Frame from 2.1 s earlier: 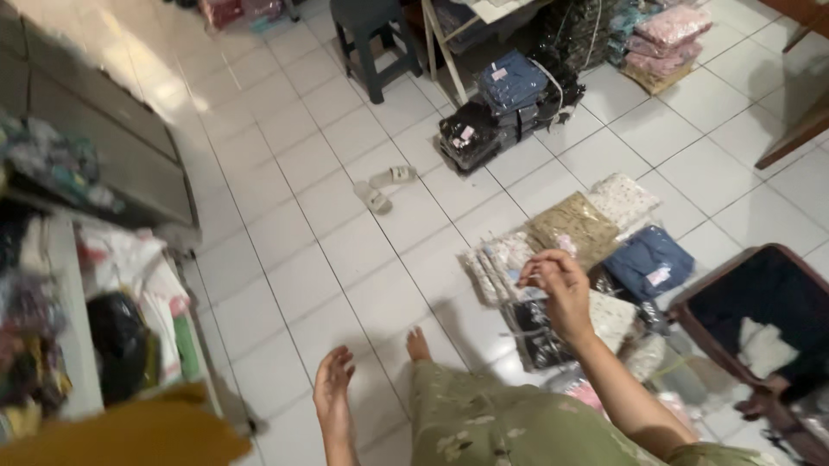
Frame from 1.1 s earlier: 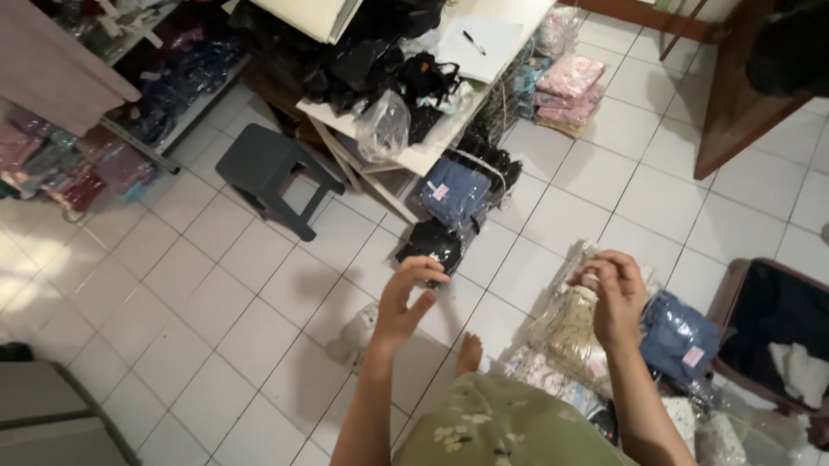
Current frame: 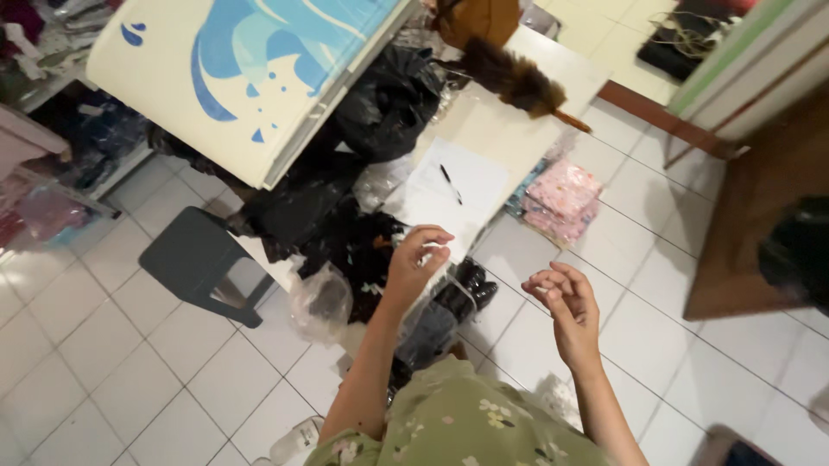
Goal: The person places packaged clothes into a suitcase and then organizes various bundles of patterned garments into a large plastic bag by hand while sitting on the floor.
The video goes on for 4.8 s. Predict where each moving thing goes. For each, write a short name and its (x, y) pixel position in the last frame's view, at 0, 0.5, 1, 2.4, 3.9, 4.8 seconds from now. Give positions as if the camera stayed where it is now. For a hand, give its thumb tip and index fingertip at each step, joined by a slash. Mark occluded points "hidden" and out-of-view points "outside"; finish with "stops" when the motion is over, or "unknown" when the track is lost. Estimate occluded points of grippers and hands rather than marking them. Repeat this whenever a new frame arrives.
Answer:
large translucent white plastic bag: hidden hidden hidden (405, 104) (422, 95) (426, 91)
orange tape strip: hidden hidden hidden (409, 88) (437, 94) (441, 83)
left hand: (448, 250)/(448, 240) (420, 196)/(419, 189) (383, 120)/(375, 115) (384, 94)/(375, 96) (414, 97)/(386, 79) (411, 83)/(388, 83)
right hand: (551, 293)/(552, 266) (453, 159)/(447, 139) (375, 113)/(372, 107) (422, 80)/(407, 82) (441, 95)/(441, 79) (440, 83)/(436, 65)

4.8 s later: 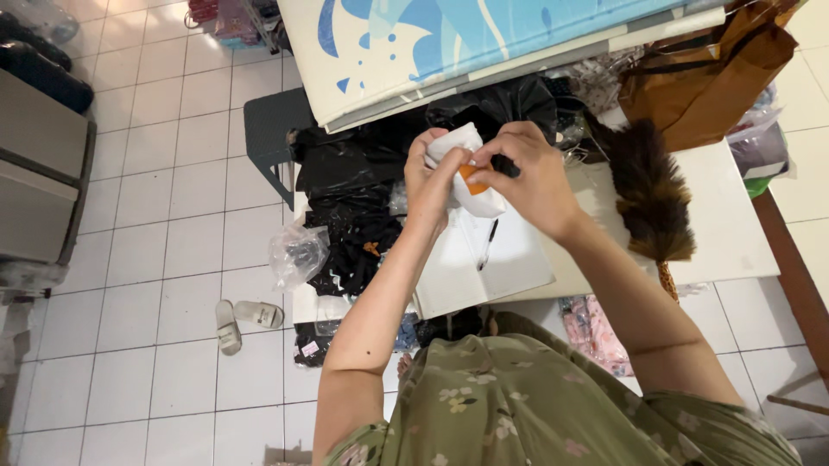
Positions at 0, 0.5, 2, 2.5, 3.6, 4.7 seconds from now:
large translucent white plastic bag: (464, 171) (478, 181) (358, 285) (325, 307) (285, 305) (260, 310)
left hand: (461, 151)/(446, 132) (461, 148)/(464, 132) (328, 268)/(328, 261) (291, 289)/(294, 282) (238, 290)/(249, 285) (216, 314)/(208, 294)
right hand: (474, 177)/(482, 157) (483, 178)/(484, 171) (478, 191)/(471, 207) (481, 247)/(473, 243) (374, 256)/(380, 253) (388, 229)/(382, 225)

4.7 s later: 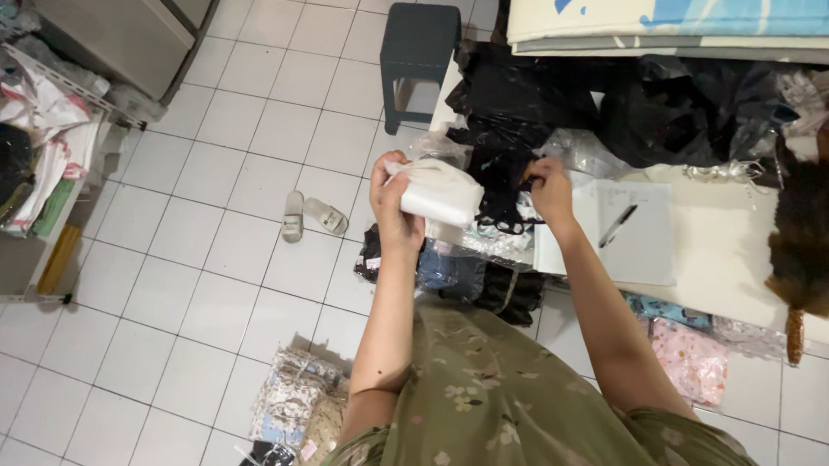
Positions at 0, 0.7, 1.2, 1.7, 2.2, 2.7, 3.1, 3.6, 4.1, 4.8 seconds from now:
large translucent white plastic bag: (440, 192) (489, 224) (504, 240) (535, 227) (399, 249) (270, 238) (241, 226) (213, 174) (161, 120) (133, 138)
left hand: (404, 178)/(397, 159) (459, 212)/(445, 186) (473, 278)/(440, 222) (459, 268)/(451, 267) (363, 227)/(382, 238) (193, 211)/(175, 215) (206, 200)/(169, 184) (137, 183)/(126, 176) (78, 145)/(87, 138) outside/(4, 25)
right hand: (535, 171)/(532, 164) (533, 165)/(557, 142) (511, 222)/(504, 198) (572, 196)/(567, 170) (370, 244)/(393, 201) (281, 185)/(274, 183) (231, 197)/(224, 193) (232, 88)/(217, 80) (186, 176)/(243, 156) (215, 142)/(229, 155)

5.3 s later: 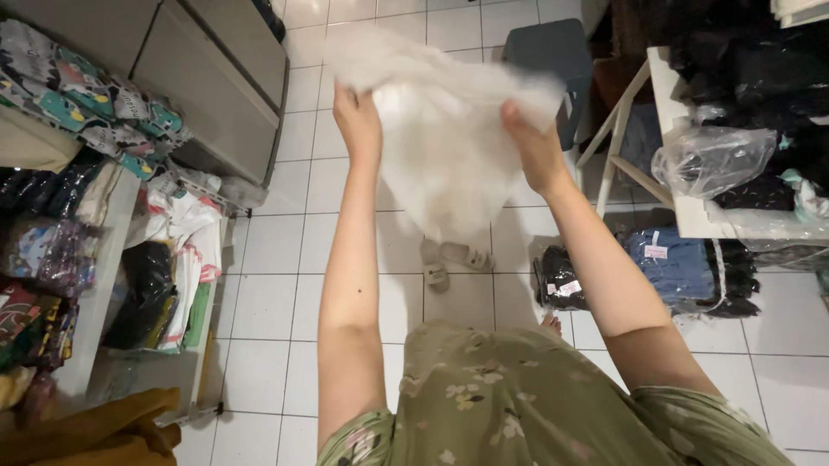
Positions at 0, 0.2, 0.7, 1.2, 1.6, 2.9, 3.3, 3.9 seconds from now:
large translucent white plastic bag: (447, 136) (453, 162) (479, 153) (498, 146) (529, 145) hidden (552, 168) (498, 235)
left hand: (370, 87)/(360, 73) (385, 85)/(356, 76) (387, 105)/(389, 105) (473, 104)/(482, 108) (461, 64)/(462, 70) unknown
right hand: (500, 98)/(485, 96) (515, 86)/(483, 92) (570, 70)/(534, 72) (505, 116)/(532, 90) (601, 131)/(649, 107) (511, 297)/(514, 288) (760, 296)/(762, 286) (700, 311)/(681, 349)

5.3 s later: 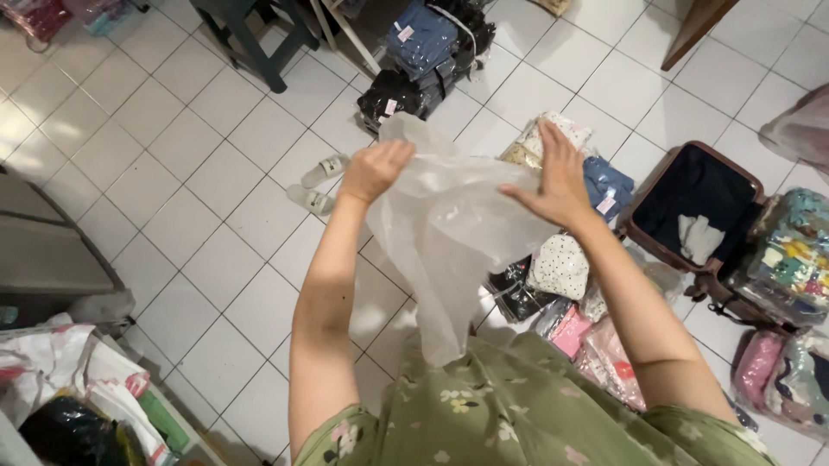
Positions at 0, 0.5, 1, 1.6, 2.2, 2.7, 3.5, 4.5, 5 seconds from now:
large translucent white plastic bag: (447, 223) (454, 245) (443, 227) (428, 288) (431, 285) (470, 288) (379, 231) (373, 303) (375, 308)
left hand: (401, 155)/(409, 146) (383, 255)/(397, 218) (284, 259)/(291, 236) (323, 253)/(264, 250) (320, 304)/(289, 253) (279, 278)/(310, 264) (253, 200)/(269, 183) (241, 270)/(211, 238) (386, 280)/(388, 245)
right hand: (501, 193)/(541, 125) (475, 154)/(464, 132) (550, 139)/(561, 125) (494, 324)/(499, 295) (602, 224)/(593, 194) (692, 237)/(667, 215) (413, 288)/(408, 253) (408, 239)/(407, 248) (380, 261)/(381, 243)

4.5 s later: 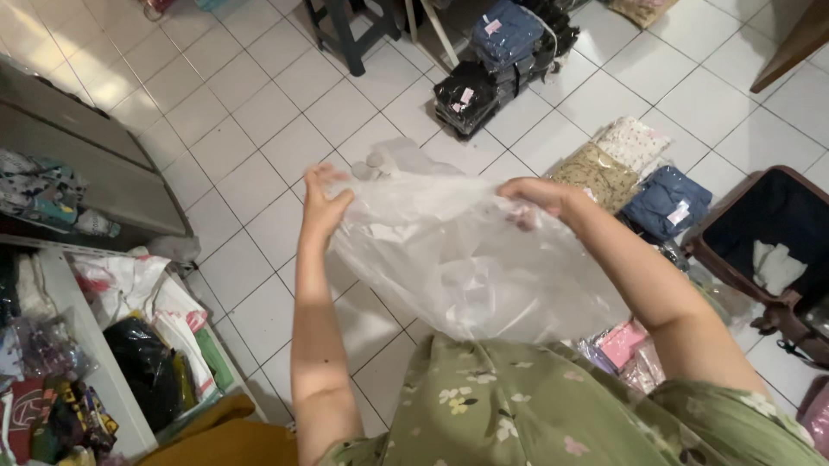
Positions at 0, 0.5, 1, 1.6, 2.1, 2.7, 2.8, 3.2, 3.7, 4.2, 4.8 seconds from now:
large translucent white plastic bag: (460, 252) (460, 258) (531, 189) (492, 227) (457, 242) (514, 246) (522, 233) (511, 179) (428, 184) (425, 238) (499, 218)
left hand: (352, 197)/(331, 164) (475, 234)/(491, 193) (465, 202)/(458, 150) (489, 249)/(494, 250) (330, 219)/(343, 213) (345, 220)/(327, 209) (363, 222)/(342, 192) (459, 193)/(432, 149) (379, 174)/(367, 172) (333, 216)/(318, 205) (359, 264)/(314, 218)
right hand: (499, 200)/(495, 209) (472, 215)/(470, 203) (549, 220)/(643, 218) (506, 198)/(551, 170) (553, 192)/(539, 194) (662, 194)/(639, 190) (665, 163)/(644, 162) (508, 115)/(509, 111) (510, 275)/(566, 200) (543, 228)/(528, 229) (672, 106)/(633, 118)

